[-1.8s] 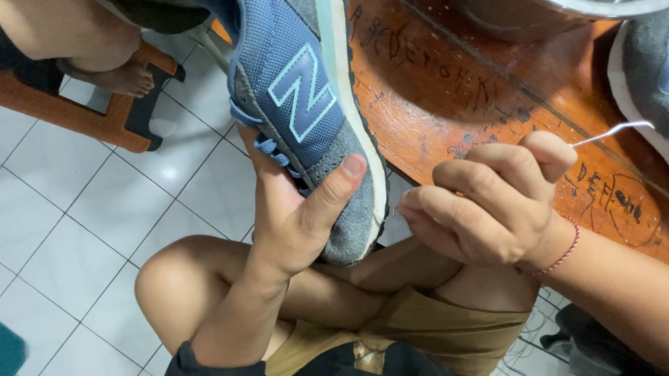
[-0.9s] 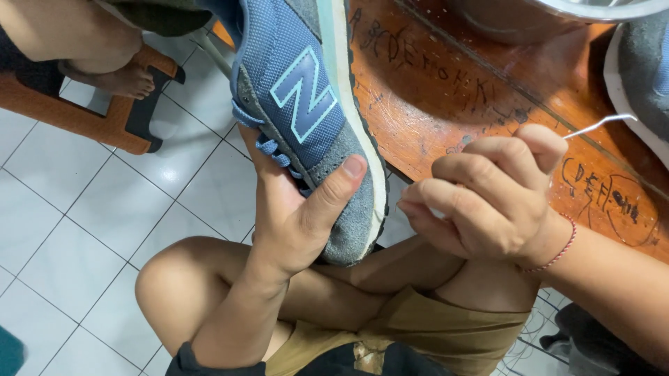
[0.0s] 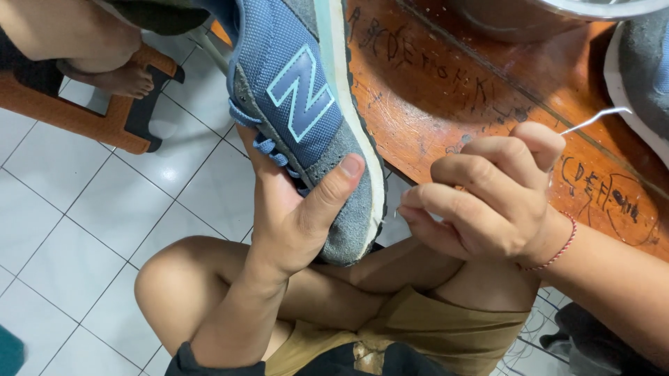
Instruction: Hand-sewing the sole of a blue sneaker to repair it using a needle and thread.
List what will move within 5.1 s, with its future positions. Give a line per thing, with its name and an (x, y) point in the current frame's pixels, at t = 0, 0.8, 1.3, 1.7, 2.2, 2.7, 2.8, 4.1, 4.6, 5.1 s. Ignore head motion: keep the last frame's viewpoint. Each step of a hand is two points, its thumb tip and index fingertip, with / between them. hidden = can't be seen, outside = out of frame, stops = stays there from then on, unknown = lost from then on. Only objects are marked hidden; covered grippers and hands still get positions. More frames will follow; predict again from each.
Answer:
blue and grey sneaker: (306, 104) (305, 104) (304, 102) (305, 104) (303, 102) (300, 102) (298, 104) (327, 135) (367, 161) (349, 151)
double-ended metal hook pick: (500, 163) (494, 166) (490, 171) (494, 167) (495, 165) (513, 126) (512, 126) (512, 127) (519, 132) (520, 126)
left hand: (350, 166)/(281, 90) (347, 165)/(283, 89) (348, 164)/(281, 88) (349, 164)/(279, 85) (348, 164)/(276, 83) (340, 173)/(278, 79) (340, 174)/(276, 77) (333, 195)/(336, 169) (373, 230)/(380, 127) (364, 190)/(355, 126)
right hand: (402, 185)/(420, 189) (398, 193)/(408, 193) (393, 203)/(403, 200) (397, 189)/(411, 187) (396, 187)/(412, 188) (439, 162)/(443, 139) (436, 162)/(441, 139) (435, 156)/(442, 144) (431, 159)/(441, 155) (425, 146)/(440, 152)

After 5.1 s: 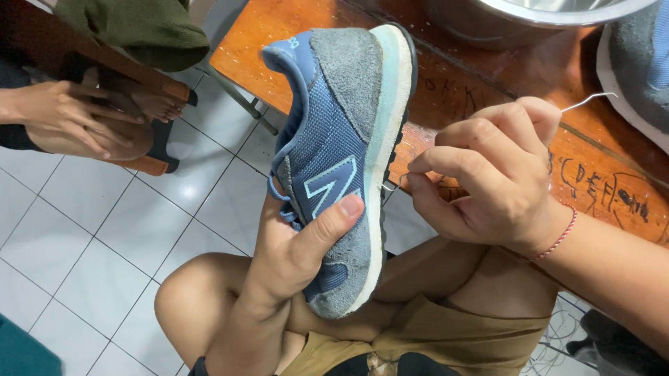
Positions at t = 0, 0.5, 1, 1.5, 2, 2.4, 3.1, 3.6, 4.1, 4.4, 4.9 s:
blue and grey sneaker: (337, 169) (333, 167) (332, 163) (331, 161) (330, 162) (329, 162) (329, 163) (329, 166) (352, 176) (353, 175) (346, 166)
double-ended metal hook pick: (497, 139) (496, 137) (476, 150) (470, 151) (472, 151) (466, 156) (467, 151) (477, 140) (507, 133) (509, 132) (504, 135)
left hand: (351, 205)/(341, 146) (346, 201)/(340, 144) (343, 199)/(336, 146) (339, 193)/(338, 140) (337, 195)/(340, 149) (337, 194)/(340, 149) (337, 193)/(340, 145) (337, 195)/(339, 150) (353, 238)/(338, 137) (350, 236)/(339, 134) (339, 217)/(284, 119)
right hand: (411, 161)/(423, 166) (409, 153)/(416, 157) (412, 179)/(404, 180) (405, 180)/(399, 183) (408, 170)/(392, 175) (399, 179)/(389, 183) (402, 173)/(389, 174) (417, 158)/(404, 160) (429, 152)/(433, 132) (432, 148)/(438, 129) (412, 157)/(426, 125)

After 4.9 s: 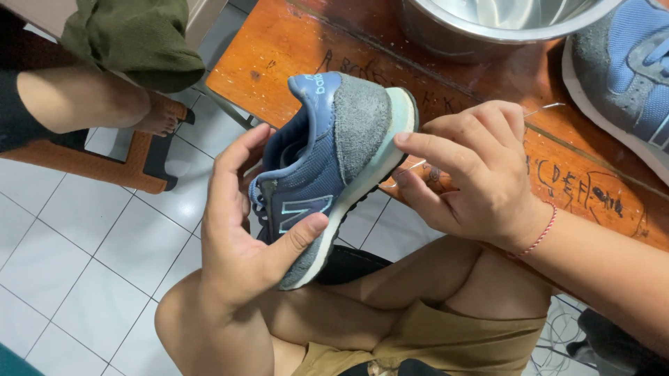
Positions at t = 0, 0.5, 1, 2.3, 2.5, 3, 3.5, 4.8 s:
blue and grey sneaker: (328, 175) (328, 175) (330, 175) (325, 230) stops
double-ended metal hook pick: (474, 140) (462, 148) (464, 146) (481, 144) (483, 142) (480, 143) (481, 143) (469, 141)
left hand: (324, 224)/(267, 134) (319, 212)/(285, 147) (322, 214)/(287, 149) (332, 226)/(320, 199) (332, 228)/(320, 199) (332, 227)/(318, 200) (335, 228)/(318, 201) (338, 232)/(320, 211)
right hand: (391, 164)/(401, 134) (387, 168)/(376, 152) (392, 169)/(385, 145) (398, 167)/(385, 167) (413, 164)/(386, 168) (407, 164)/(387, 167) (409, 167)/(389, 167) (410, 171)/(402, 173)

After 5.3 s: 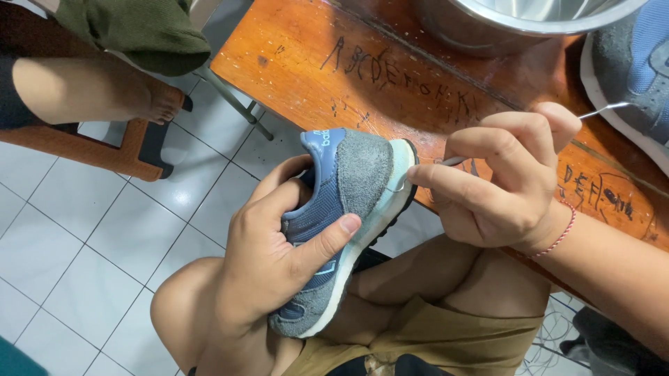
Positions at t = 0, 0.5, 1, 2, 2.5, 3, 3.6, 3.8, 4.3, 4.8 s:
double-ended metal hook pick: (508, 141) (509, 141) (517, 134) (522, 139) (517, 147) (515, 149) (519, 154) (516, 153) (518, 154) (520, 149)
right hand: (428, 169)/(410, 168) (429, 168)/(410, 167) (430, 136)/(418, 144) (440, 136)/(417, 145) (417, 159)/(405, 160) (425, 157)/(406, 164) (422, 167)/(410, 168) (424, 157)/(409, 166) (421, 164)/(409, 167) (426, 155)/(414, 164)

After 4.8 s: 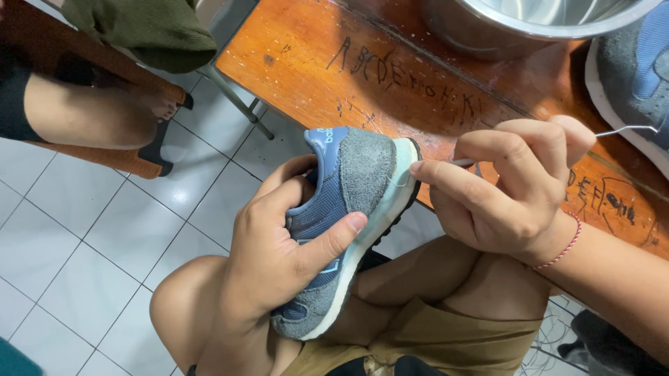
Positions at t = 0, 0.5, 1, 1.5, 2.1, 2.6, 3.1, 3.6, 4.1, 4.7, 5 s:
left hand: (356, 228)/(331, 201) (356, 227)/(330, 201) (355, 227)/(330, 206) (355, 225)/(334, 191) (355, 223)/(330, 200) (355, 226)/(333, 196) (355, 226)/(333, 196) (355, 226)/(333, 196) (350, 215)/(335, 196) stops
right hand: (431, 155)/(420, 163) (423, 158)/(415, 165) (425, 169)/(414, 168) (436, 148)/(419, 159) (446, 134)/(423, 148) (428, 157)/(413, 165) (428, 158)/(414, 167) (432, 151)/(418, 160) (434, 151)/(419, 162) (431, 160)/(413, 166) (430, 159)/(413, 165)

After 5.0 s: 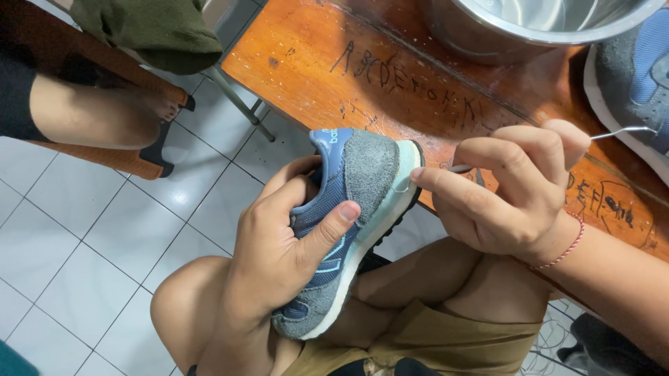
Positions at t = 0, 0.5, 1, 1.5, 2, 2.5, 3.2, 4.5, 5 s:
blue and grey sneaker: (346, 227) (349, 227) (353, 218) (349, 222) (395, 135) (361, 117) (359, 116) (370, 137) (369, 136)
double-ended metal hook pick: (524, 153) (526, 133) (491, 148) (484, 185) (539, 146) (505, 143) (519, 153) (506, 175) (498, 172)
left hand: (353, 213)/(335, 206) (355, 216)/(331, 214) (365, 230)/(337, 176) (369, 266)/(345, 193) (388, 235)/(387, 225) (392, 269)/(363, 163) (374, 203)/(342, 202) (373, 222)/(340, 221) (370, 221)/(338, 222)
right hand: (432, 160)/(416, 165) (446, 136)/(436, 144) (400, 218)/(408, 149) (420, 274)/(408, 199) (525, 183)/(490, 139) (434, 166)/(445, 158) (434, 175)/(416, 173) (419, 199)/(401, 205) (414, 195)/(399, 204)

